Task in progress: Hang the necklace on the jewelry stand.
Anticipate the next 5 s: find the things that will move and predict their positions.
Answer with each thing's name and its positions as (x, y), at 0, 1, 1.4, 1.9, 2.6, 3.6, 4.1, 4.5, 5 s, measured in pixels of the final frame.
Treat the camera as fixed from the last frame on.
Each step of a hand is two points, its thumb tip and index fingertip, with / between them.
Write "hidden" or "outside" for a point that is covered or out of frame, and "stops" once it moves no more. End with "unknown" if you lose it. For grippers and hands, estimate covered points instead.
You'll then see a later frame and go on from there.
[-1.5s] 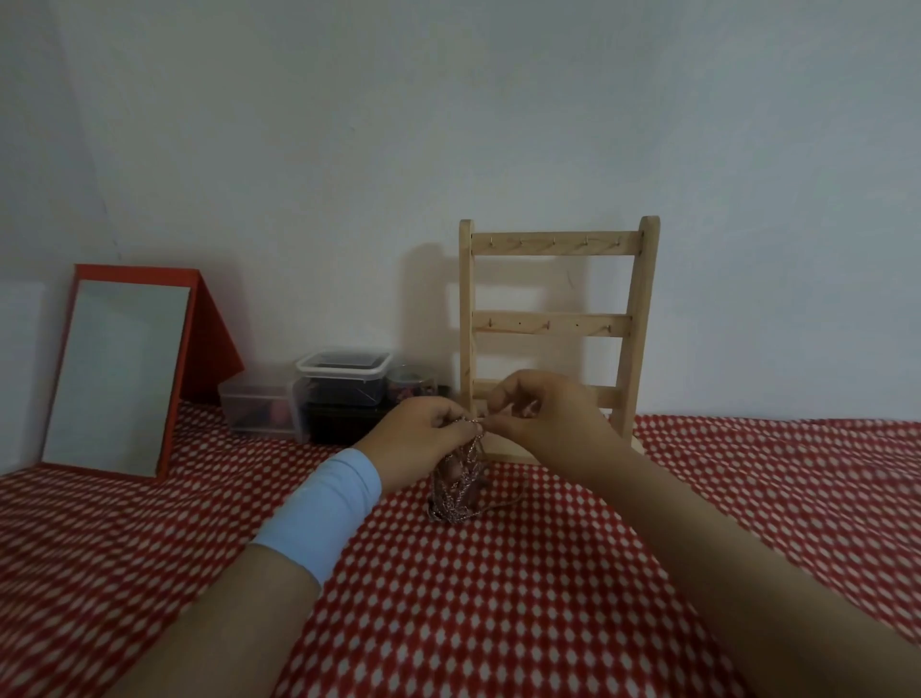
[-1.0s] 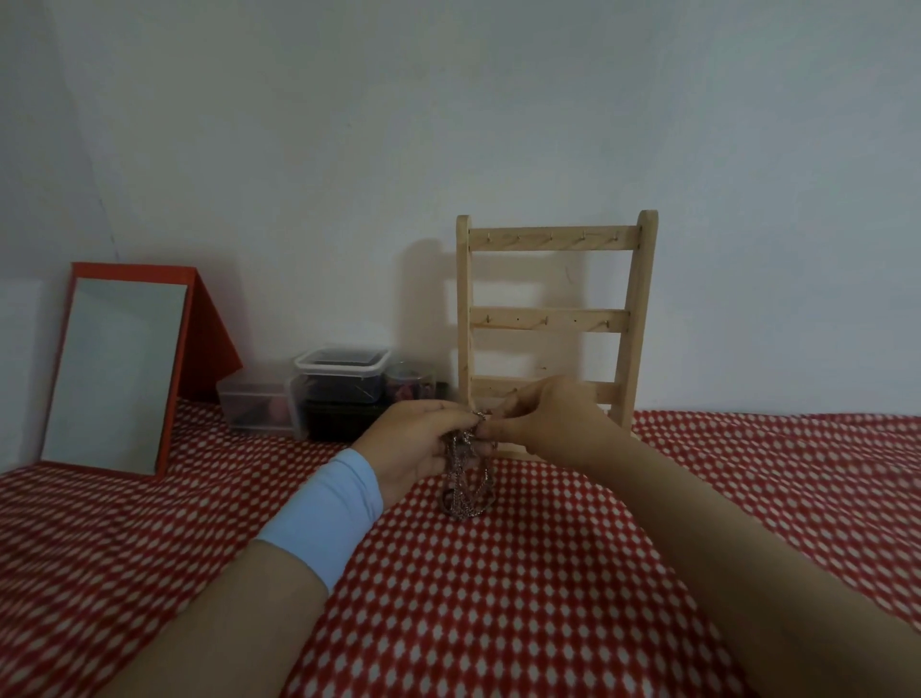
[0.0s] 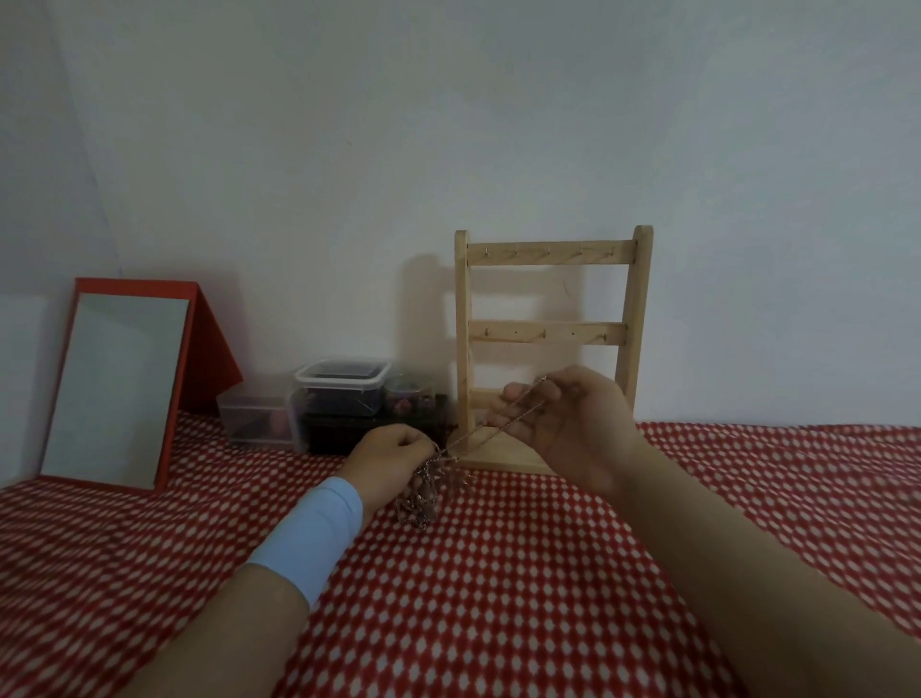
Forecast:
tangled silver necklace chains with leaf pendant: (435, 478) (471, 494) (500, 519) (495, 517) (488, 498) (497, 503) (495, 506) stops
left hand: (430, 442)/(440, 453) (482, 502)/(490, 489) (467, 484)/(470, 491) (482, 505)/(488, 502) (475, 447)/(492, 462) (459, 449)/(463, 454) (493, 461)/(493, 466) (458, 433)/(451, 451) (444, 438)/(454, 437)
right hand: (543, 379)/(557, 400) (488, 489)/(507, 471) (495, 477)/(531, 505) (491, 502)/(486, 498) (490, 472)/(485, 475) (498, 464)/(485, 463) (493, 442)/(489, 453) (491, 453)/(478, 457) (493, 477)/(492, 456)

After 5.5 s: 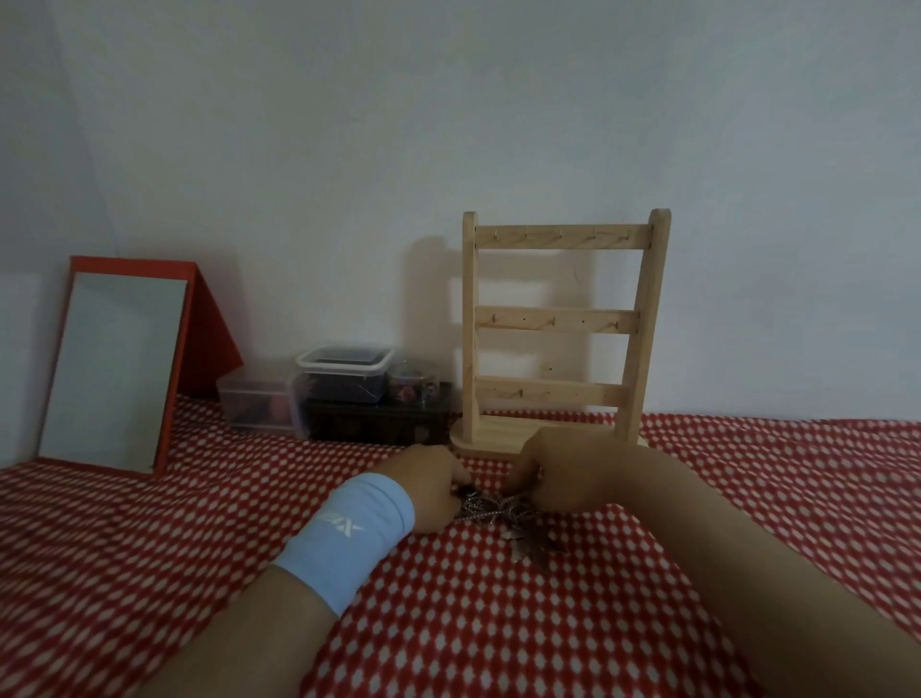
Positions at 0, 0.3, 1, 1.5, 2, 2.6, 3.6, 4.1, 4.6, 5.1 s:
tangled silver necklace chains with leaf pendant: (498, 512) (495, 508) (516, 462) (481, 496) (489, 498) (504, 510) (497, 479) (500, 483) (522, 498) (590, 528)
left hand: (459, 488)/(479, 485) (478, 470)/(462, 488) (448, 399)/(441, 392) (416, 460)/(425, 447) (453, 505)/(463, 489) (478, 481)/(499, 483) (476, 467)/(483, 458) (470, 457)/(477, 466) (501, 457)/(479, 486) (601, 505)/(591, 505)
right hand: (528, 492)/(494, 489) (484, 488)/(511, 504) (500, 425)/(490, 454) (513, 488)/(483, 458) (505, 496)/(500, 486) (538, 519)/(542, 517) (501, 455)/(489, 452) (537, 459)/(529, 457) (567, 473)/(584, 464) (595, 505)/(614, 484)

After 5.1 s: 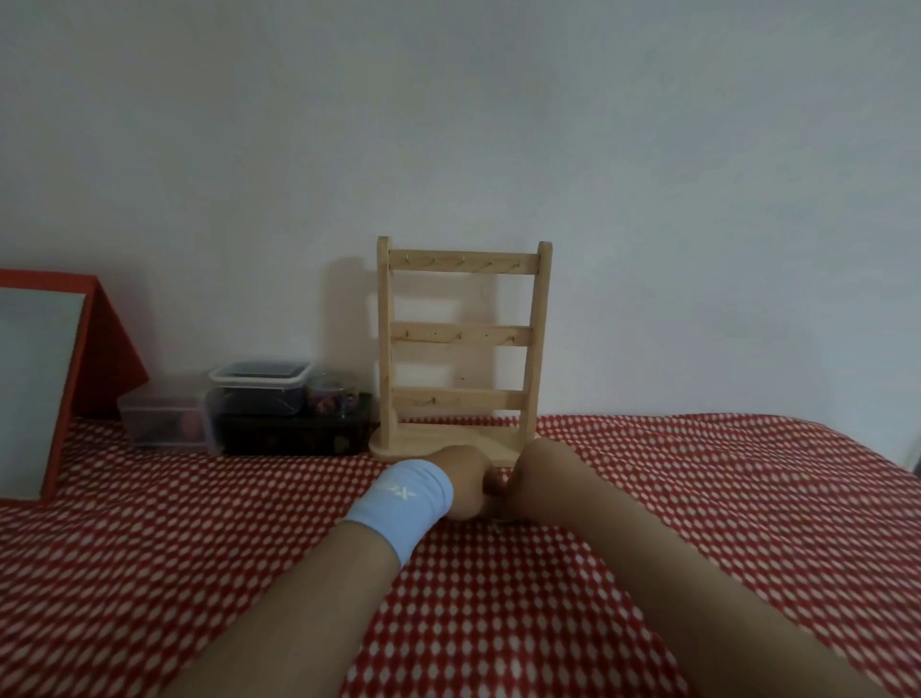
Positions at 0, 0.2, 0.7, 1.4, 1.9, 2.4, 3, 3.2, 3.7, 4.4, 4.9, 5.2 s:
tangled silver necklace chains with leaf pendant: (494, 515) (501, 515) (446, 477) (434, 449) (387, 479) (417, 496) (406, 476) (397, 476) (404, 466) stops
left hand: (501, 494)/(495, 495) (501, 495)/(498, 491) (463, 438)/(476, 436) (454, 410)/(457, 435) (425, 460)/(402, 478) (427, 474)/(436, 478) (408, 447)/(414, 455) (403, 449)/(412, 459) (419, 475)/(424, 442) (403, 460)/(410, 457) (399, 431)/(410, 443) (396, 444)/(406, 444)
right hand: (497, 494)/(515, 476) (514, 507)/(521, 490) (495, 505)/(478, 496) (469, 355)/(447, 368) (487, 382)/(477, 383) (451, 458)/(421, 446) (419, 472)/(413, 470) (418, 464)/(414, 469) (427, 447)/(418, 445) (418, 457)/(411, 449) (413, 445)/(408, 445) (413, 445)/(418, 442)

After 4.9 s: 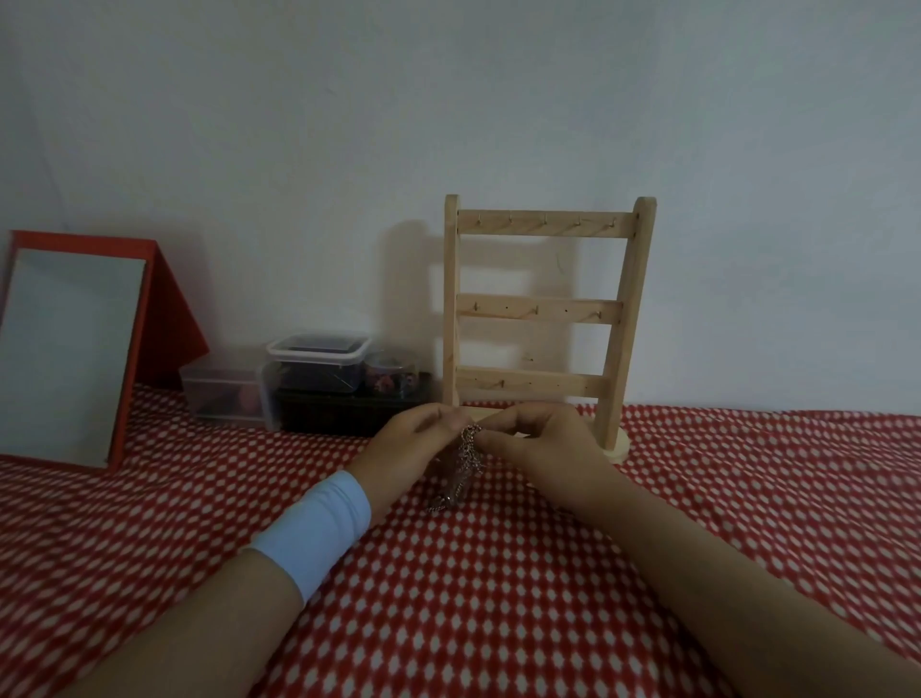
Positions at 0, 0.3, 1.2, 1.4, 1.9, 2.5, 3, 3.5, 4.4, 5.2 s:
tangled silver necklace chains with leaf pendant: (463, 463) (470, 463) (466, 461) (470, 457) (476, 456) (476, 458) (498, 482) (506, 483) (502, 468) (462, 490)
left hand: (465, 418)/(477, 432) (461, 432)/(472, 432) (460, 410)/(475, 423) (460, 411)/(479, 427) (464, 437)/(484, 431) (454, 426)/(471, 437) (487, 476)/(486, 470) (497, 464)/(498, 461) (465, 420)/(475, 436) (452, 479)/(381, 490)
right hand: (482, 435)/(476, 434) (481, 434)/(487, 431) (486, 426)/(478, 446) (482, 417)/(478, 462) (507, 407)/(495, 434) (490, 447)/(490, 455) (496, 457)/(491, 463) (494, 456)/(483, 458) (540, 422)/(526, 428) (519, 464)/(503, 469)

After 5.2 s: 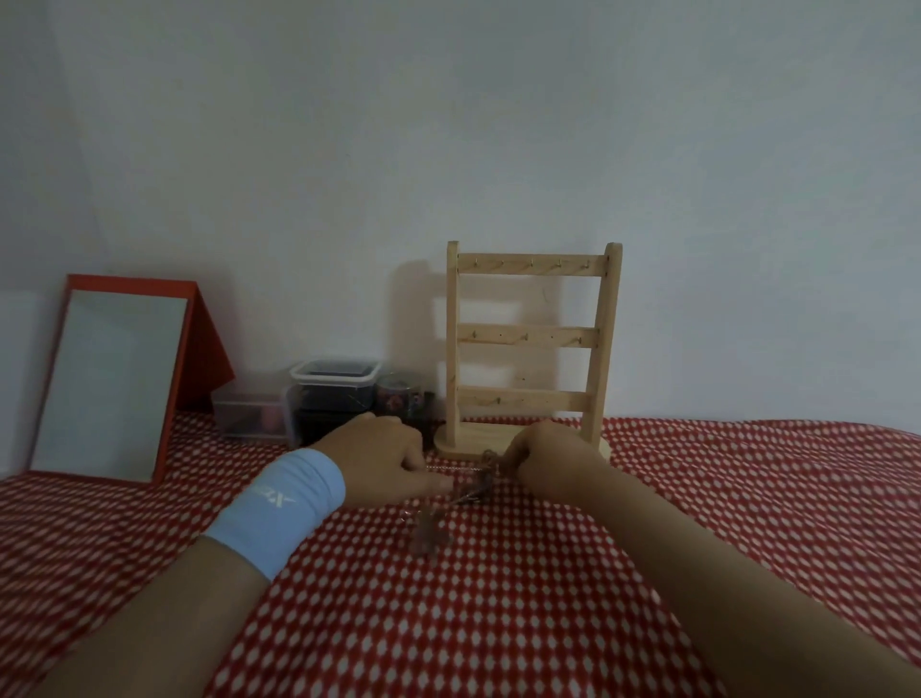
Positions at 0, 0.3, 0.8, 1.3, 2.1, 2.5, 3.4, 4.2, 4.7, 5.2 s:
tangled silver necklace chains with leaf pendant: (466, 492) (491, 526) (496, 530) (481, 512) (484, 518) (486, 516) (469, 489) (472, 498) (473, 492) (475, 486)
left hand: (459, 480)/(399, 492) (452, 537)/(454, 553) (470, 493)/(466, 492) (456, 437)/(464, 440) (478, 495)/(475, 468) (475, 465)/(474, 472) (431, 372)/(436, 389) (457, 442)/(458, 444) (456, 435)/(456, 437) (458, 431)/(458, 442)
right hand: (514, 470)/(500, 475) (556, 516)/(562, 514) (473, 494)/(478, 493) (472, 443)/(459, 449) (486, 460)/(473, 463) (477, 465)/(466, 467) (483, 446)/(467, 446) (486, 418)/(479, 437) (464, 451)/(464, 456) (478, 431)/(474, 445)

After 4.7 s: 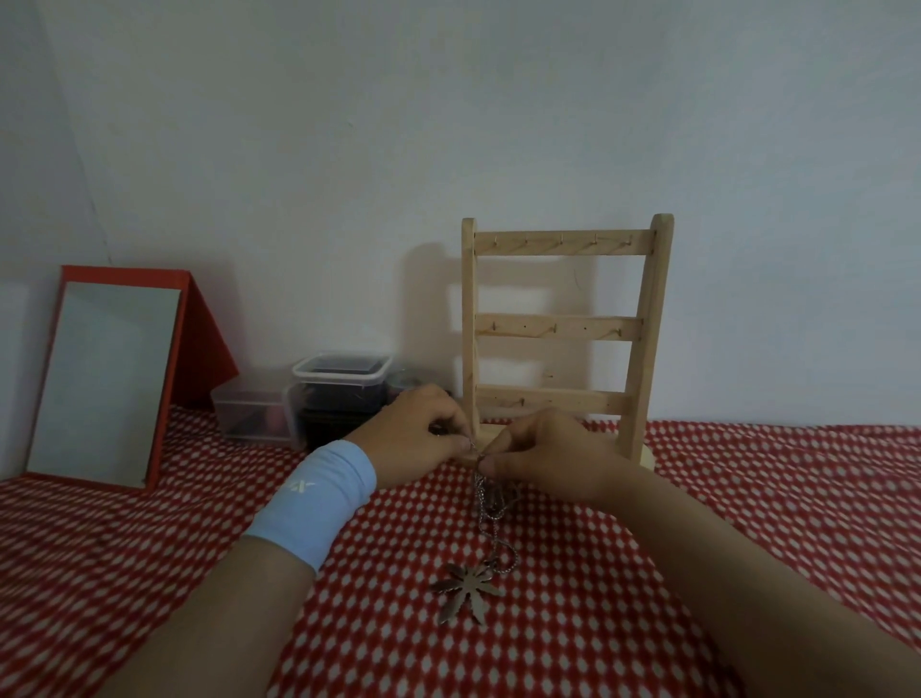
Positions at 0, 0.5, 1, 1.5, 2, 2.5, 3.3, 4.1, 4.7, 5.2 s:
tangled silver necklace chains with leaf pendant: (492, 511) (494, 503) (496, 498) (498, 499) (501, 506) (493, 496) (476, 499) (489, 501) (518, 505) (527, 497)
left hand: (473, 443)/(473, 446) (475, 439)/(475, 452) (484, 430)/(495, 447) (497, 451)/(497, 435) (502, 460)/(509, 440) (494, 441)/(500, 431) (482, 408)/(477, 423) (498, 472)/(503, 448) (460, 498)/(492, 482) (445, 408)/(455, 416)
right hand: (482, 462)/(483, 467) (499, 438)/(493, 454) (501, 416)/(485, 436) (500, 416)/(486, 443) (508, 462)/(513, 455) (507, 441)/(507, 432) (499, 455)/(498, 451) (504, 411)/(494, 442) (526, 409)/(552, 441) (526, 425)/(549, 454)

